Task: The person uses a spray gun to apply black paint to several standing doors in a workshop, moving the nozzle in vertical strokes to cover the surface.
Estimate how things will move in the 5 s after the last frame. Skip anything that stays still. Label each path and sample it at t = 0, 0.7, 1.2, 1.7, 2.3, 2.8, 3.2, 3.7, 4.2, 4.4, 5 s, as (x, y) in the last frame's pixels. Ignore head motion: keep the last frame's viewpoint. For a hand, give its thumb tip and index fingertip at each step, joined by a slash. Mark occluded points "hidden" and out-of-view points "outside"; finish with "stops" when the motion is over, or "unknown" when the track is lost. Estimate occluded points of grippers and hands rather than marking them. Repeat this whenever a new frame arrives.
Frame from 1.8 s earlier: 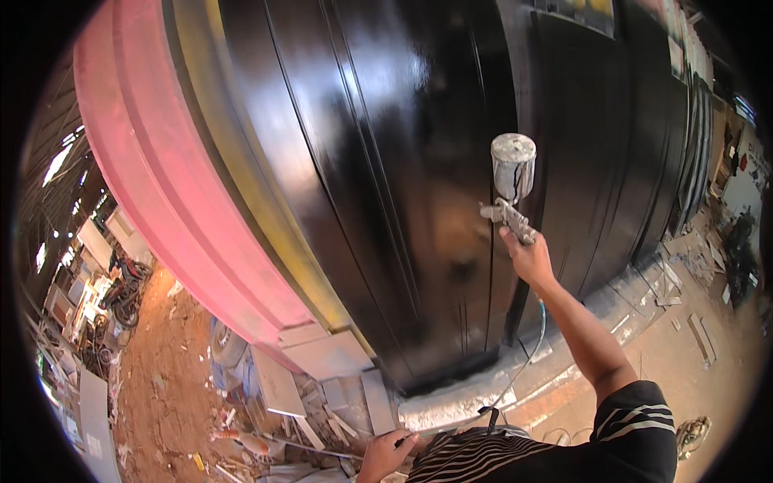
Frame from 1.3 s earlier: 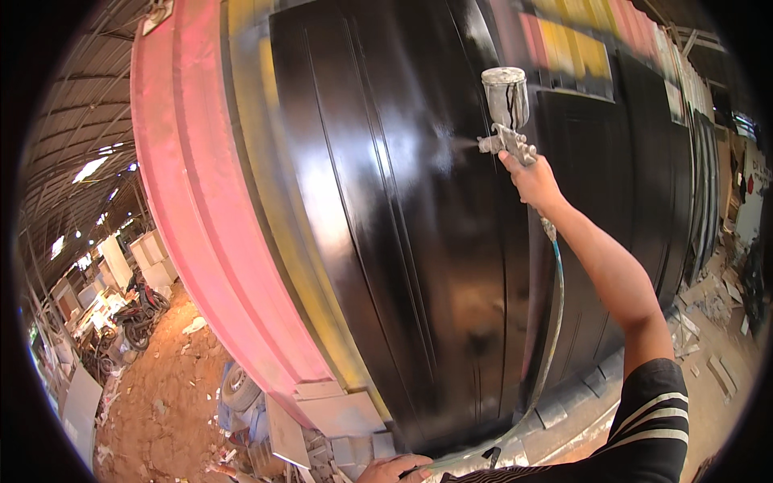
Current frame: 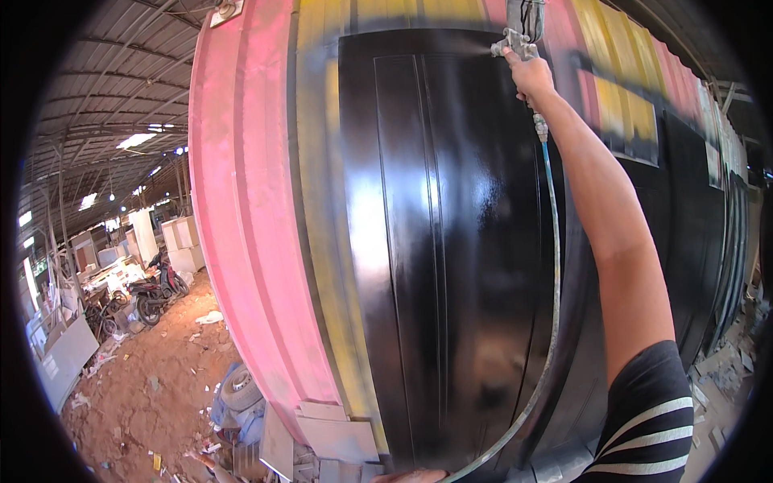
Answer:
metal spray gun with paint cup: (519, 39) (531, 230) (527, 349) (504, 425) (486, 468) outside outside (485, 451) (509, 375) (523, 323) (536, 160)
blue-green air hose: (556, 326) (566, 437) outside outside outside outside outside outside outside (530, 474) (550, 407)
left hand: outside/(434, 474) outside outside outside outside outside outside outside outside outside outside
right hand: (502, 50)/(516, 77) (526, 254)/(533, 259) (519, 369)/(525, 366) (495, 439)/(502, 446) (475, 478)/outside outside outside (477, 462)/(482, 467) (502, 391)/(506, 389) (516, 345)/(520, 344) (525, 181)/(534, 192)

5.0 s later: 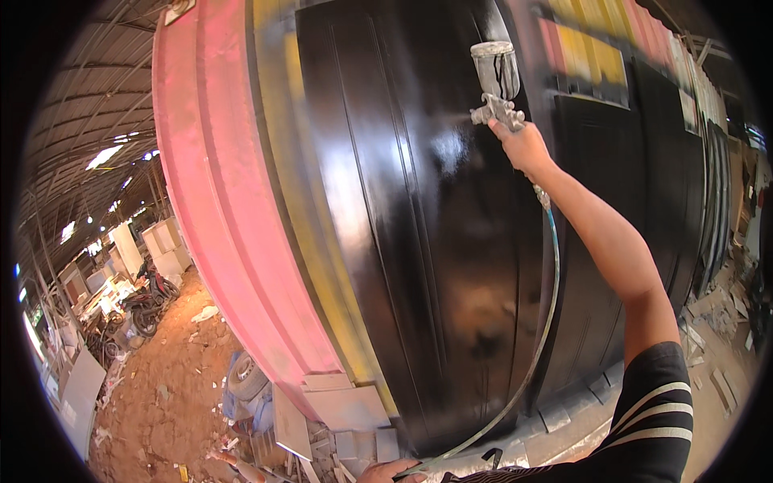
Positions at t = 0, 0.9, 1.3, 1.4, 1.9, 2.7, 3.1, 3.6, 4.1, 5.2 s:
metal spray gun with paint cup: (499, 104) outside (448, 16) (452, 38) (484, 177) (487, 358) (484, 398) (482, 435) (476, 448) (487, 336)
blue-green air hose: (543, 338) (488, 243) (523, 263) (531, 283) (553, 363) (501, 447) outside outside outside (505, 461)
left hand: (422, 479)/(419, 472) (431, 446)/(424, 424) (437, 447)/(431, 428) (436, 452)/(431, 432) (434, 471)/(440, 456) outside outside outside outside outside
right hand: (490, 124)/(501, 135) outside/(454, 7) (434, 31)/(459, 57) (441, 53)/(463, 75) (483, 201)/(494, 206) (483, 374)/(491, 380) (479, 411)/(485, 417) (474, 443)/(480, 447) (468, 455)/(475, 459) (482, 355)/(487, 356)

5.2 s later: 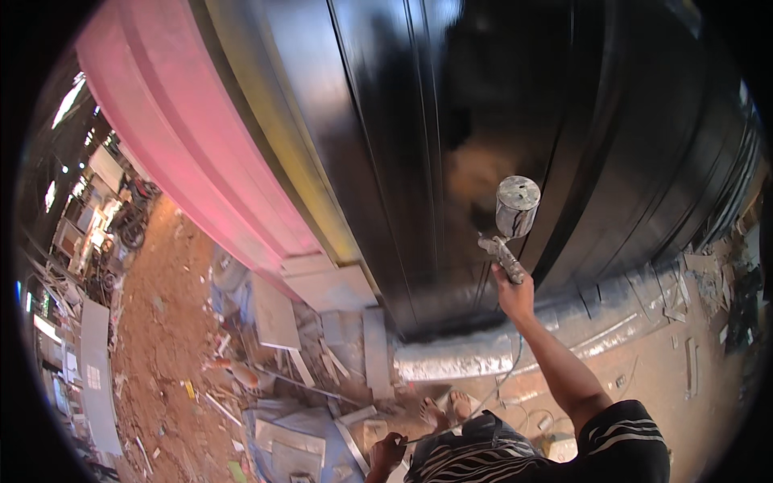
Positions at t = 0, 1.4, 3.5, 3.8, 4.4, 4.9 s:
metal spray gun with paint cup: (504, 239) hidden (474, 233) (470, 285) (464, 333) (459, 343)
blue-green air hose: (498, 386) (661, 255) (469, 411) (460, 417) stops
left hand: (407, 439)/(399, 440) outside (450, 482)/(453, 474) (453, 465)/(455, 463) (457, 457)/(460, 462) (451, 447)/(454, 452)

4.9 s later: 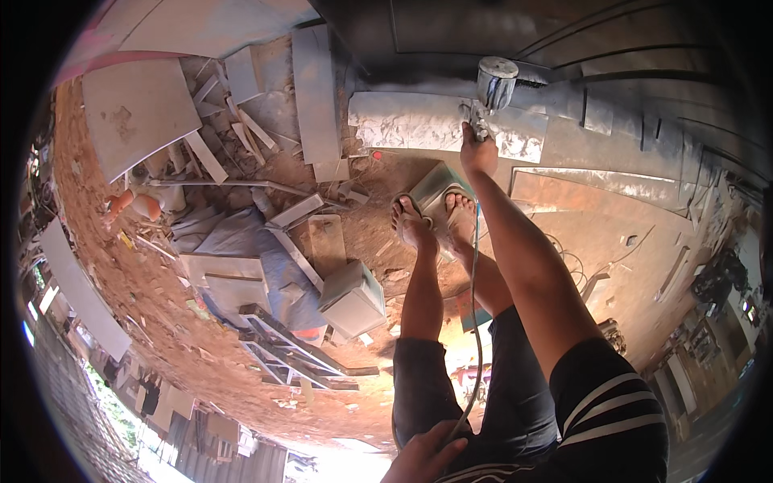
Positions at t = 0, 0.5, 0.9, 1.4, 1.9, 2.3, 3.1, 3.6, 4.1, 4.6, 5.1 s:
metal spray gun with paint cup: (483, 110) (581, 66) hidden hidden hidden hidden hidden hidden hidden hidden (534, 63)
blue-green air hose: (476, 326) (493, 403) outside hidden hidden hidden hidden hidden hidden hidden (474, 340)
left hand: (462, 439)/(462, 432) outside outside unknown
right hand: (464, 123)/(474, 132) (551, 96)/(549, 111) unknown

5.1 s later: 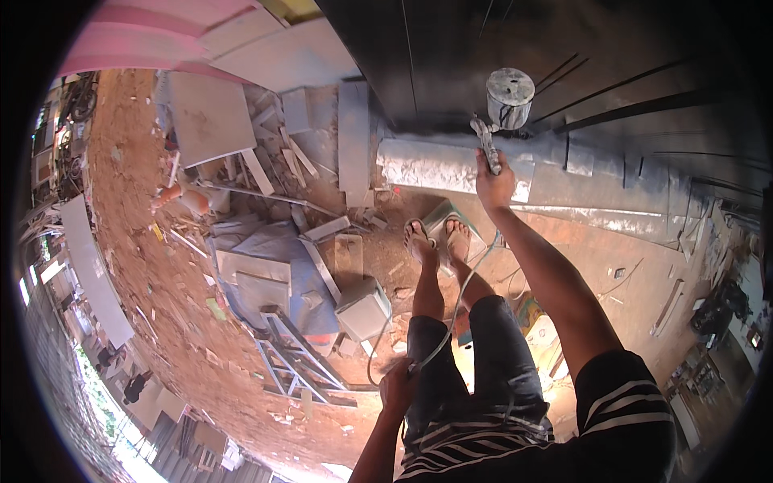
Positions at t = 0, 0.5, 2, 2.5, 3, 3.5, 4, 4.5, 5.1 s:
metal spray gun with paint cup: (492, 128) (469, 149) hidden hidden hidden hidden hidden hidden hidden
blue-green air hose: (454, 312) (452, 292) (576, 305) hidden hidden hidden hidden hidden outside
left hand: (420, 370)/(413, 362) (423, 339)/(419, 341) (387, 379)/(377, 362) outside outside unknown
right hand: (478, 151)/(487, 159) (456, 160)/(463, 168) unknown

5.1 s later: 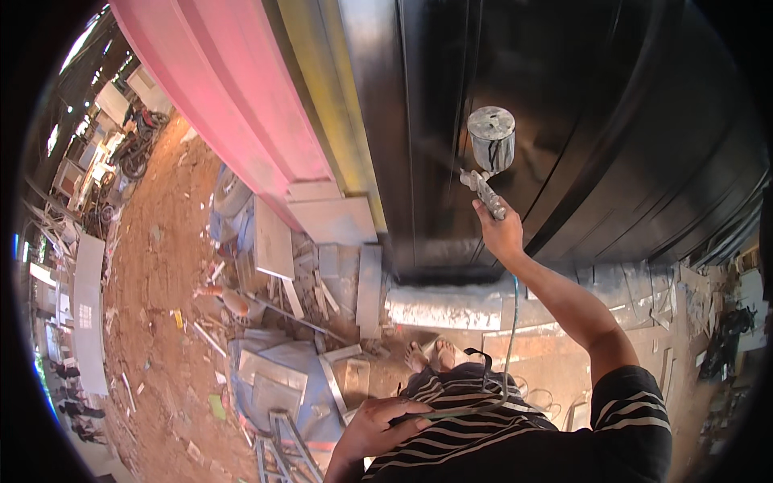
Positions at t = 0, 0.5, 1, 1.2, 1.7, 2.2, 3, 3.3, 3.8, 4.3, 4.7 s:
metal spray gun with paint cup: (484, 176) (457, 246) (441, 281) (438, 290) (437, 279) (451, 211) (527, 9) hidden hidden hidden hidden
blue-green air hose: (507, 362) (460, 368) (446, 374) (442, 374) (441, 371) (459, 330) (529, 253) (557, 223) (588, 142) (580, 109) (596, 213)
left hand: (428, 423)/(427, 409) (428, 422)/(424, 417) (433, 411)/(430, 411) (432, 409)/(430, 409) (432, 406)/(429, 408) (412, 393)/(408, 387) (405, 374)/(401, 361) (418, 384)/(416, 366) (429, 411)/(419, 388) (439, 399)/(433, 373) (432, 409)/(434, 386)
right hand: (477, 201)/(485, 207) (450, 263)/(457, 269) (433, 292)/(439, 297) (430, 299)/(436, 303) (429, 289)/(434, 293) (445, 231)/(449, 227) (518, 34)/(522, 45) outside unknown

